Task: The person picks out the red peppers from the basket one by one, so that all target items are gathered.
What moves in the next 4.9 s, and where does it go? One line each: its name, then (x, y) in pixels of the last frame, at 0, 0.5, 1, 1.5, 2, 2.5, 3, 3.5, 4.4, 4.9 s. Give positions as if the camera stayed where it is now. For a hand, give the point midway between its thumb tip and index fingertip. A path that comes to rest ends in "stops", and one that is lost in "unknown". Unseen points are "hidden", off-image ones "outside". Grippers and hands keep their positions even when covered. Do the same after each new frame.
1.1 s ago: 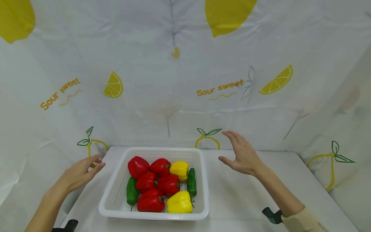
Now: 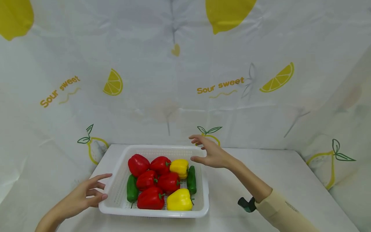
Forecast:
right hand: (194, 149) (181, 144) (168, 148) (164, 158) (163, 162) (164, 163) (164, 164) (163, 165) (163, 166) (162, 162)

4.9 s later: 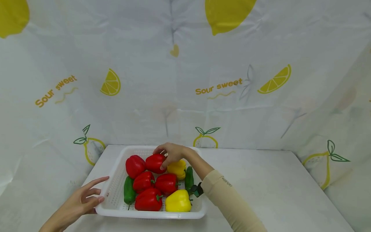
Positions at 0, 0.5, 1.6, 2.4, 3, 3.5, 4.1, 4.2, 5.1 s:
red bell pepper: (155, 163) (155, 156) (174, 132) (189, 130) (202, 132) (213, 136) (224, 139) (226, 139) (228, 152)
right hand: (161, 163) (161, 155) (180, 129) (196, 127) (206, 128) (220, 132) (230, 134) (231, 135) (230, 152)

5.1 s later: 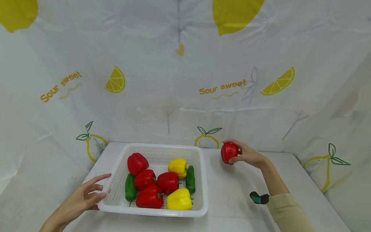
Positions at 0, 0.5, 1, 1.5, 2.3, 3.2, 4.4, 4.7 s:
red bell pepper: (230, 153) (228, 160) stops
right hand: (231, 153) (230, 159) (231, 158) (231, 159) (236, 150) (214, 145) (172, 152) (169, 161)

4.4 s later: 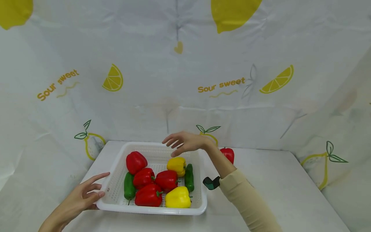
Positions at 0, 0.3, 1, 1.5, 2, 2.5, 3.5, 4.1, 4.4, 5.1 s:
red bell pepper: (166, 180) (166, 180) (166, 180) (166, 181) (166, 180) (168, 180) (166, 166) (173, 154) (180, 152) (193, 141)
right hand: (171, 151) (168, 159) (166, 173) (167, 177) (168, 178) (170, 178) (170, 162) (178, 151) (183, 148) (200, 139)

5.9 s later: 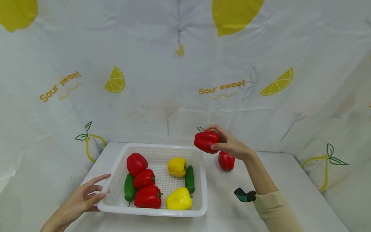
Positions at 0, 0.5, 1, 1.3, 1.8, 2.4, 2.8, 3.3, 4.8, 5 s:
red bell pepper: (207, 142) (213, 139) (216, 140) (219, 141) (222, 142) (231, 143) (237, 144) (244, 147) (242, 159) (242, 159)
right hand: (212, 140) (219, 138) (224, 135) (227, 134) (229, 135) (232, 144) (239, 145) (246, 148) (244, 158) (244, 157)

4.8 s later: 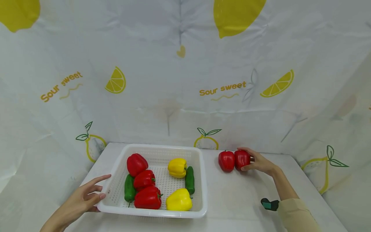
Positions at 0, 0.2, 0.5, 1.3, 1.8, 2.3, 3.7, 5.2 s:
right hand: (244, 159) (244, 159) (246, 157) (240, 144) (222, 142) (205, 142) (155, 152) (140, 166)

